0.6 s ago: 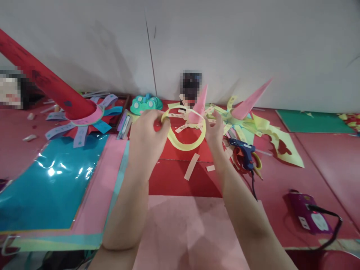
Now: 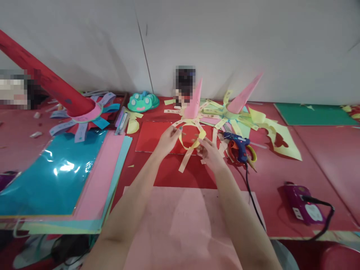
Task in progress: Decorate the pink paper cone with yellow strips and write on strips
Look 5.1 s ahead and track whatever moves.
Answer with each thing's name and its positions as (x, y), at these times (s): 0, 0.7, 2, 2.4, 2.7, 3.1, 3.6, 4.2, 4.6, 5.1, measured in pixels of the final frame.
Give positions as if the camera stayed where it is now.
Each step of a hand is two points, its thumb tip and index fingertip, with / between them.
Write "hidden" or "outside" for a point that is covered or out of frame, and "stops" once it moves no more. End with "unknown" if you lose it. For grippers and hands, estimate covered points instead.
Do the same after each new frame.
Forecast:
yellow paper ring: (192, 137) (193, 136) (196, 137) (200, 138) (202, 142) stops
left hand: (182, 128)/(180, 135) (179, 135)/(181, 131) (191, 146)/(191, 142) (185, 144)/(192, 144) (184, 137)/(187, 132) (190, 144)/(191, 137) (190, 143)/(188, 142) (190, 142)/(190, 142) (190, 141)/(187, 144) (188, 139)/(186, 145)
right hand: (199, 140)/(197, 139) (203, 137)/(203, 139) (204, 137)/(197, 135) (200, 140)/(199, 137) (201, 143)/(203, 137) (203, 141)/(206, 136) (194, 148)/(196, 137) (198, 141)/(197, 139) stops

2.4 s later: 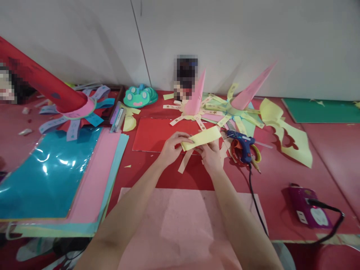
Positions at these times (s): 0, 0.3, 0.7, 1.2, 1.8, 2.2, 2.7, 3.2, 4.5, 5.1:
blue glue gun: (244, 143) (244, 143) (244, 143) (244, 143) (244, 143) (244, 143) (244, 143) (244, 143) (242, 137) (258, 136)
left hand: (185, 144)/(193, 144) (184, 136)/(187, 130) (190, 144)/(192, 137) (190, 143)/(188, 141) (190, 142)/(190, 142) (190, 141)/(187, 143) (188, 138)/(186, 144) (184, 136)/(183, 145) (187, 136)/(181, 142) (186, 135)/(182, 141)
right hand: (201, 140)/(200, 136) (202, 142)/(204, 136) (204, 140)/(207, 136) (195, 148)/(197, 137) (199, 140)/(198, 138) (197, 141)/(198, 138) (197, 141)/(199, 138) (195, 142)/(199, 137) (233, 141)/(236, 140) (259, 149)/(262, 153)

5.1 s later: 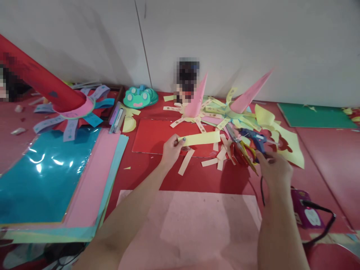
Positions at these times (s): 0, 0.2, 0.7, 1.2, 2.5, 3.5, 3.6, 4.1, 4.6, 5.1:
yellow paper ring: (201, 139) (201, 139) (201, 138) (203, 139) (205, 142) (208, 141) (209, 141) (205, 142) (206, 141) (196, 140)
blue glue gun: (256, 140) (266, 136) (253, 141) stops
left hand: (187, 137)/(182, 143) (187, 137)/(183, 143) (187, 137)/(183, 142) (190, 141)/(185, 144) (189, 140)/(188, 148) (193, 144)/(190, 143) (193, 144)/(190, 147) (193, 146)/(187, 153) (192, 144)/(186, 152) (188, 140)/(183, 148)
right hand: (257, 152)/(260, 156) (265, 148)/(266, 151) (257, 141)/(258, 144) (200, 139)/(198, 150) (221, 137)/(215, 143) (199, 141)/(202, 152) (196, 142)/(200, 153) (197, 141)/(199, 154) (196, 142)/(199, 154) (190, 147)/(191, 151)

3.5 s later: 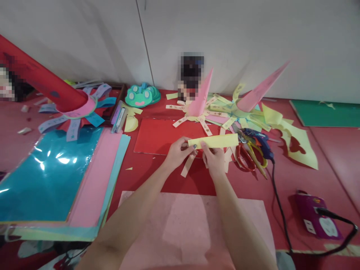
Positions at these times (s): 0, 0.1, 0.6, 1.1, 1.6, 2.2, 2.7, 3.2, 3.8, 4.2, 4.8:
yellow paper ring: (213, 142) (214, 142) (210, 143) (210, 142) (200, 140) (188, 135) (187, 133) (185, 133) (184, 136) (184, 138) (184, 142)
dark yellow pen: (256, 161) (256, 161) (256, 161) (256, 161) (256, 161) (256, 161) (256, 161) (256, 161) (256, 161) (256, 161) (248, 153)
left hand: (196, 145)/(194, 144) (196, 145)/(193, 148) (197, 147)/(191, 154) (196, 145)/(190, 153) (192, 141)/(187, 149) (197, 150)/(195, 152) (198, 152)/(196, 151) (198, 150)/(195, 150) (184, 137)/(179, 132) (178, 136)/(174, 125) (190, 149)/(191, 141)
right hand: (203, 141)/(206, 153) (201, 143)/(204, 154) (201, 142)/(204, 155) (200, 143)/(203, 156) (194, 148)/(194, 152) (200, 145)/(197, 147) (200, 145)/(199, 153) (198, 144)/(198, 152) (200, 145)/(199, 149) (244, 141)/(242, 139) (249, 152)/(252, 150)

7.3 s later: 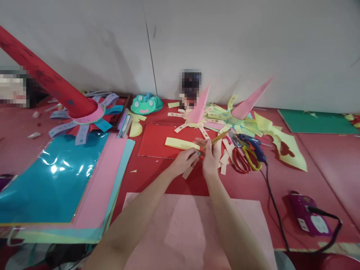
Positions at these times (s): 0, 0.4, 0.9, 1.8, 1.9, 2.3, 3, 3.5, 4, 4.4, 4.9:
dark yellow pen: (214, 141) (210, 144) (215, 140) (202, 142) (202, 142) (202, 143) (200, 141) (166, 126) (132, 136) stops
left hand: (198, 154)/(198, 159) (187, 143)/(189, 142) (190, 146)/(192, 144) (190, 149)/(192, 146) (190, 150)/(193, 147) (189, 150)/(192, 150) (188, 145)/(190, 143) (163, 133)/(165, 129) (156, 132)/(146, 123) (176, 137)/(180, 135) (173, 138)/(173, 134)

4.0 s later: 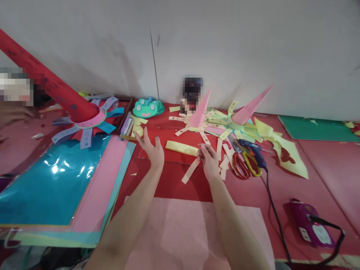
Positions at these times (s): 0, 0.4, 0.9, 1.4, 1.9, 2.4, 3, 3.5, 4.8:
light orange pen: hidden hidden hidden hidden (129, 168) (129, 168) (129, 168) hidden (206, 150)
left hand: (157, 136)/(148, 126) (177, 141)/(181, 139) (174, 142)/(174, 137) (171, 145)/(173, 140) (172, 145)/(175, 141) (170, 145)/(175, 141) (173, 148)/(182, 144) (132, 155)/(133, 151) (192, 154)/(189, 163)
right hand: (203, 146)/(199, 146) (203, 146)/(198, 147) (200, 147)/(198, 146) (199, 151)/(194, 149) (203, 153)/(195, 150) (194, 152)/(190, 148) (197, 151)/(193, 151) (197, 151)/(193, 151) (196, 149)/(194, 156)

